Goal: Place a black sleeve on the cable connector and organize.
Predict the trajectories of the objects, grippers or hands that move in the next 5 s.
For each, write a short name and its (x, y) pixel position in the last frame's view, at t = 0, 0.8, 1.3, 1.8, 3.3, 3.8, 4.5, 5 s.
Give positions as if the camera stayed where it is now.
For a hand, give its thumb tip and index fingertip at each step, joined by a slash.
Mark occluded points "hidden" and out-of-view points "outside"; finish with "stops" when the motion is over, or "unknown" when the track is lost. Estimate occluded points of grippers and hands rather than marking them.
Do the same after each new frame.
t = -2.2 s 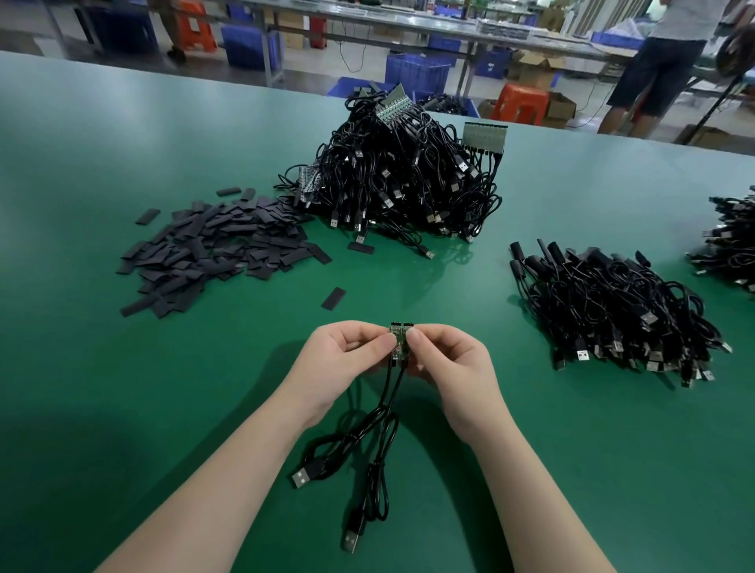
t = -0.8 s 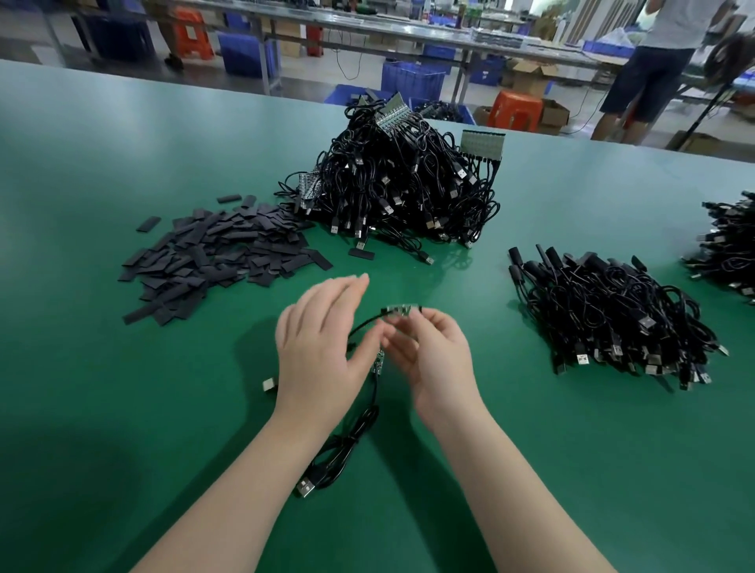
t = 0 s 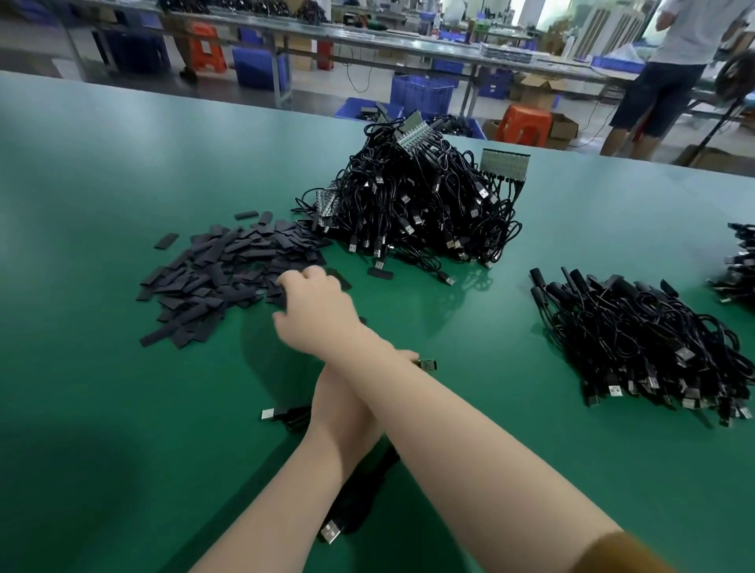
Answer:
flat black sleeve: hidden (296, 290) (446, 316) (457, 359) (436, 369) (433, 367) (427, 373) (425, 374)
right hand: (279, 311)/(283, 285) (326, 295)/(296, 283) (446, 311)/(435, 303) (454, 362)/(464, 343) (425, 378)/(431, 355) (426, 375)/(430, 357) (427, 371)/(427, 381) (433, 367)/(429, 369)

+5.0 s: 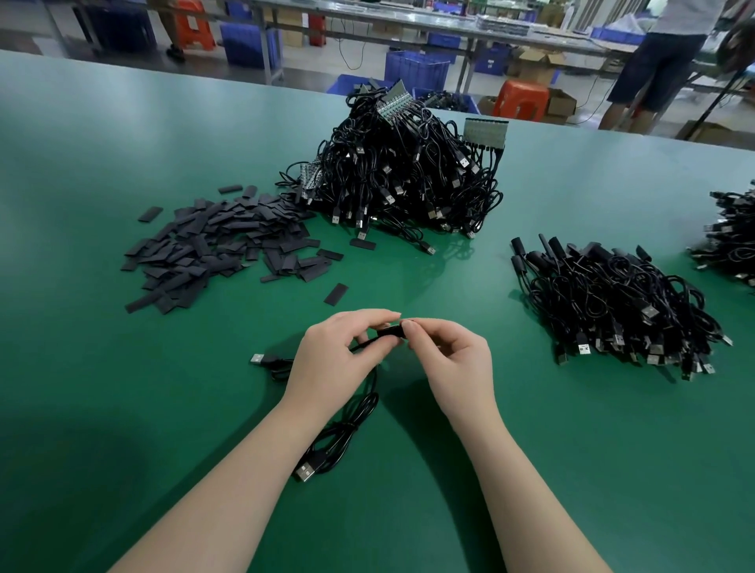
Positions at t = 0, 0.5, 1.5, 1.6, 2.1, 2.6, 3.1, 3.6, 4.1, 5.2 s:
flat black sleeve: (396, 331) (401, 335) (408, 340) (406, 340) (407, 325) (409, 320) (440, 312) (425, 316) stops
left hand: (395, 339)/(399, 307) (393, 342)/(401, 335) (400, 345)/(406, 338) (398, 343)/(404, 337) (394, 335)/(401, 329) (391, 335)/(397, 334) (391, 337)/(399, 317) (390, 332)/(396, 314) (394, 331)/(404, 314) (393, 330)/(405, 313)
right hand: (405, 325)/(400, 325) (400, 327)/(400, 346) (409, 326)/(427, 352) (406, 325)/(424, 352) (399, 328)/(401, 329) (395, 331)/(397, 328) (428, 312)/(430, 311) (413, 323)/(421, 320) (417, 321)/(424, 316) (421, 313)/(422, 317)

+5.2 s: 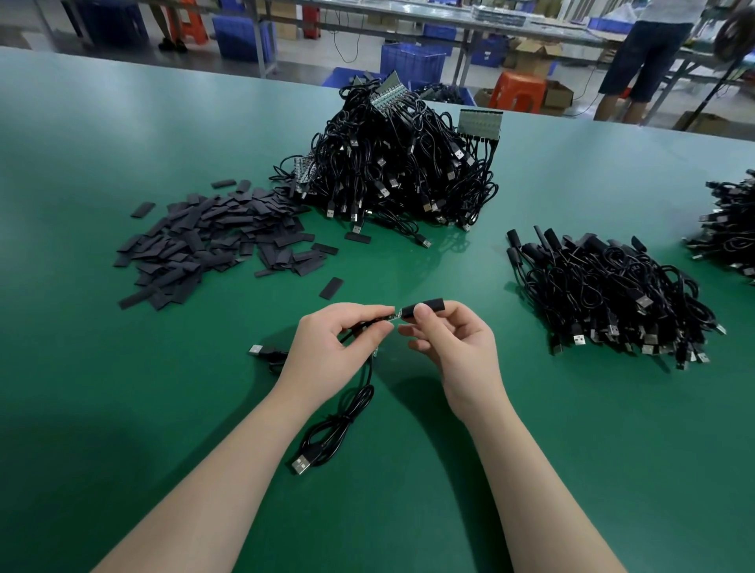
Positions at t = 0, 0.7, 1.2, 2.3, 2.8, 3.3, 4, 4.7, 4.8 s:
black USB cable with circuit board: (277, 360) (279, 360) (278, 361) (355, 339) (354, 335) (353, 336) (352, 336) (354, 341) (355, 342)
left hand: (387, 323)/(399, 306) (388, 325)/(400, 308) (389, 324)/(399, 307) (389, 325)/(398, 308) (386, 319)/(391, 306) (390, 323)/(394, 307) (385, 319)/(389, 312) (381, 323)/(385, 321) (383, 323)/(386, 325)
right hand: (415, 305)/(416, 309) (409, 312)/(412, 311) (405, 316)/(411, 315) (405, 315)/(412, 308) (399, 318)/(398, 316) (399, 313)/(396, 314) (396, 317)/(394, 312) (391, 322)/(391, 315) (390, 320)/(390, 320)

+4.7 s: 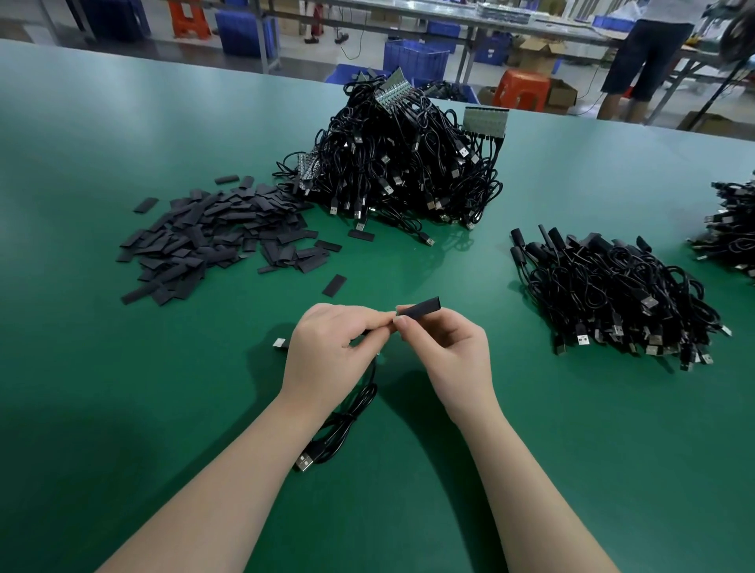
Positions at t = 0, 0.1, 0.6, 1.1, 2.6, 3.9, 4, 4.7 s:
left hand: (384, 322)/(388, 320) (386, 321)/(390, 323) (384, 317)/(389, 310) (388, 316)/(397, 303) (381, 320)/(386, 316) (380, 310)/(384, 311) stops
right hand: (395, 320)/(395, 314) (394, 319)/(394, 319) (398, 317)/(394, 311) (399, 321)/(395, 309) (395, 319)/(391, 315) (395, 315)/(391, 327) (396, 314)/(393, 332) (397, 310)/(389, 317)

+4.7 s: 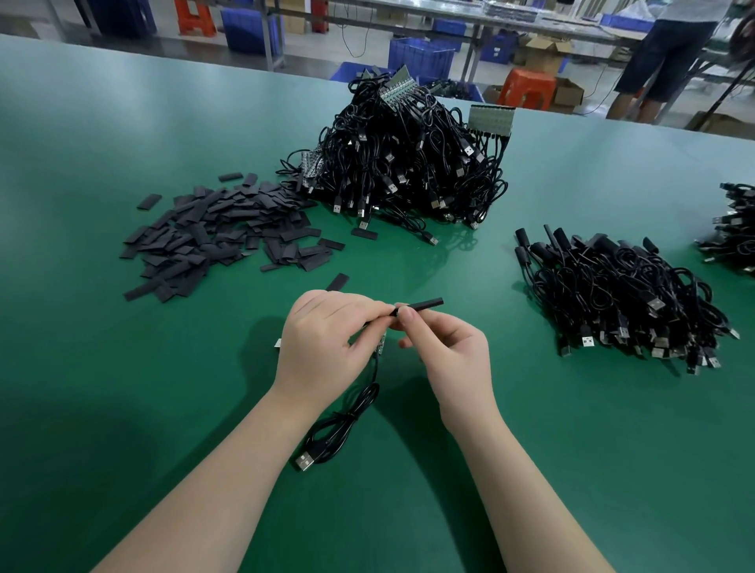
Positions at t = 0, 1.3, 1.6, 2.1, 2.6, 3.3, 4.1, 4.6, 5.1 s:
flat black sleeve: (420, 306) (410, 308) (409, 306) (413, 304) (413, 304) (417, 313) (414, 313) (422, 308) (448, 294)
left hand: (385, 308)/(387, 308) (385, 312)/(383, 308) (387, 314)/(386, 309) (389, 317)/(388, 308) (390, 315)/(393, 305) (403, 330)/(404, 305) (394, 324)/(397, 312) (393, 321)/(399, 311) (392, 329)/(398, 314)
right hand: (400, 309)/(391, 316) (426, 298)/(413, 294) (424, 299)/(424, 286) (416, 309)/(431, 278) (418, 304)/(430, 274) (429, 300)/(426, 293) (428, 301)/(431, 288) (403, 312)/(407, 303) (407, 314)/(403, 308)

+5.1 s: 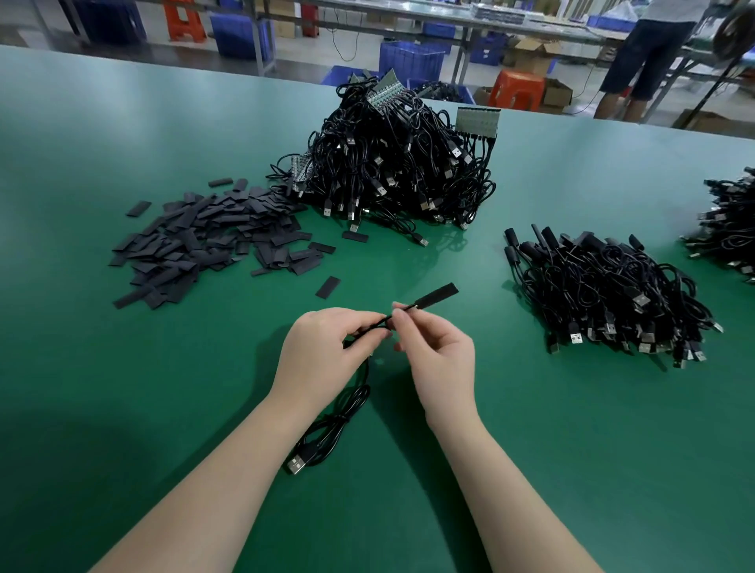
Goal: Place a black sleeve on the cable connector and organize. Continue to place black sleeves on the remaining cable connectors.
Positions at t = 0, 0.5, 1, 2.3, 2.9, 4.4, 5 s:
black USB cable with circuit board: (355, 338) (499, 269) hidden hidden hidden hidden hidden
black USB cable with circuit board: (341, 417) (341, 417) (341, 417) (366, 376) (371, 363) (375, 366) (363, 368)
flat black sleeve: (436, 295) (611, 229) hidden hidden hidden hidden hidden
flat black sleeve: hidden hidden hidden (390, 301) (395, 322) (388, 330) (390, 335)
left hand: (382, 331)/(387, 316) (392, 327)/(376, 281) (391, 364)/(398, 325) (345, 365)/(402, 369) (381, 336)/(384, 311) (387, 336)/(392, 315) (388, 338)/(383, 304)
right hand: (396, 316)/(392, 310) (517, 248)/(516, 245) (612, 258)/(626, 276) (389, 298)/(386, 297) (392, 328)/(397, 308) (392, 329)/(396, 336) (393, 332)/(385, 328)

